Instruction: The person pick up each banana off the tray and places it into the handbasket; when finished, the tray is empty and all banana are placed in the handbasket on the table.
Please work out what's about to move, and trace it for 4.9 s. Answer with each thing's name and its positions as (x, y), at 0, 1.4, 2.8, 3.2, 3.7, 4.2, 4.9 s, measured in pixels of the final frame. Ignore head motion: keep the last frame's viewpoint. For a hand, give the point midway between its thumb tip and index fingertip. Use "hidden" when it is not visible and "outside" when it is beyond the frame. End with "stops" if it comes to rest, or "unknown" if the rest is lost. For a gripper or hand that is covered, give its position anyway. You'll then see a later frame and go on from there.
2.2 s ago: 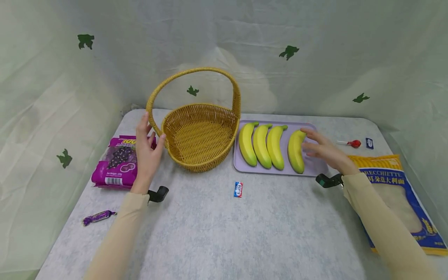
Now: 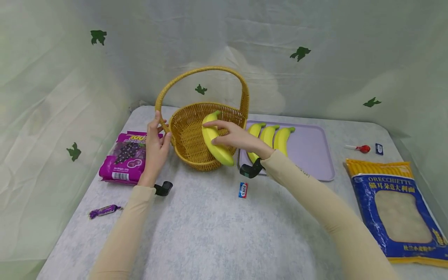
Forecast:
yellow banana: (213, 141) (189, 145) stops
right hand: (202, 133) (181, 142) (240, 125) (271, 130) (283, 139) (277, 144) (273, 140)

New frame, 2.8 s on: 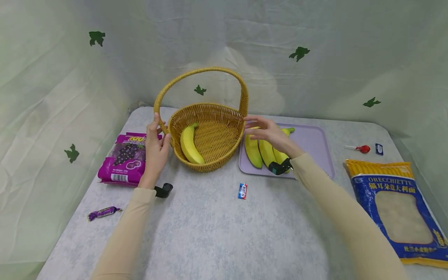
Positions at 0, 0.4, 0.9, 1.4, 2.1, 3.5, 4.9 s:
yellow banana: (280, 152) (280, 152) (280, 152) (280, 152) (281, 149) (229, 143) (201, 140)
right hand: (239, 126) (271, 131) (283, 139) (276, 144) (272, 141) (220, 137) (191, 138)

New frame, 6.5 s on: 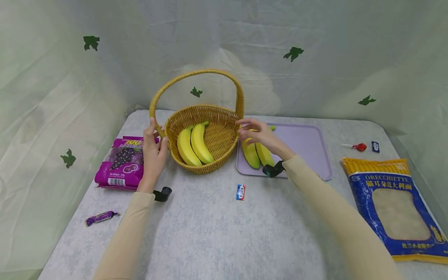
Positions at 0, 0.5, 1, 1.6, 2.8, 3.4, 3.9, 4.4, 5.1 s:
yellow banana: (263, 151) (263, 151) (263, 151) (262, 148) (258, 147) (232, 146) (216, 137) (210, 130) (209, 136)
right hand: (232, 128) (266, 132) (265, 140) (256, 144) (251, 140) (225, 141) (208, 131) (201, 126) (198, 136)

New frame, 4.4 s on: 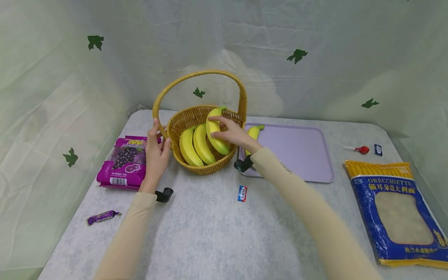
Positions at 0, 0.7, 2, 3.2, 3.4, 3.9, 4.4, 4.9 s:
yellow banana: (252, 137) (252, 137) (252, 137) (252, 137) (252, 137) (252, 148) stops
right hand: (203, 127) (200, 136) (221, 127) (252, 144) (249, 144) (242, 141) (245, 139) (247, 137)

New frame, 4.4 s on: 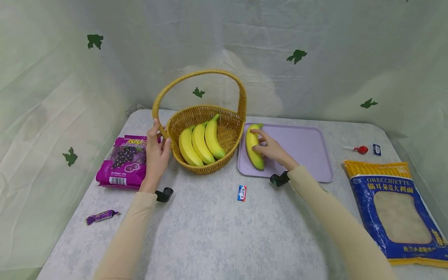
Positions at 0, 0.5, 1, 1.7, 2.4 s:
yellow banana: (253, 147) (254, 145) (237, 145) (223, 132) (222, 130)
right hand: (245, 139) (247, 137) (228, 137) (212, 126) (212, 132)

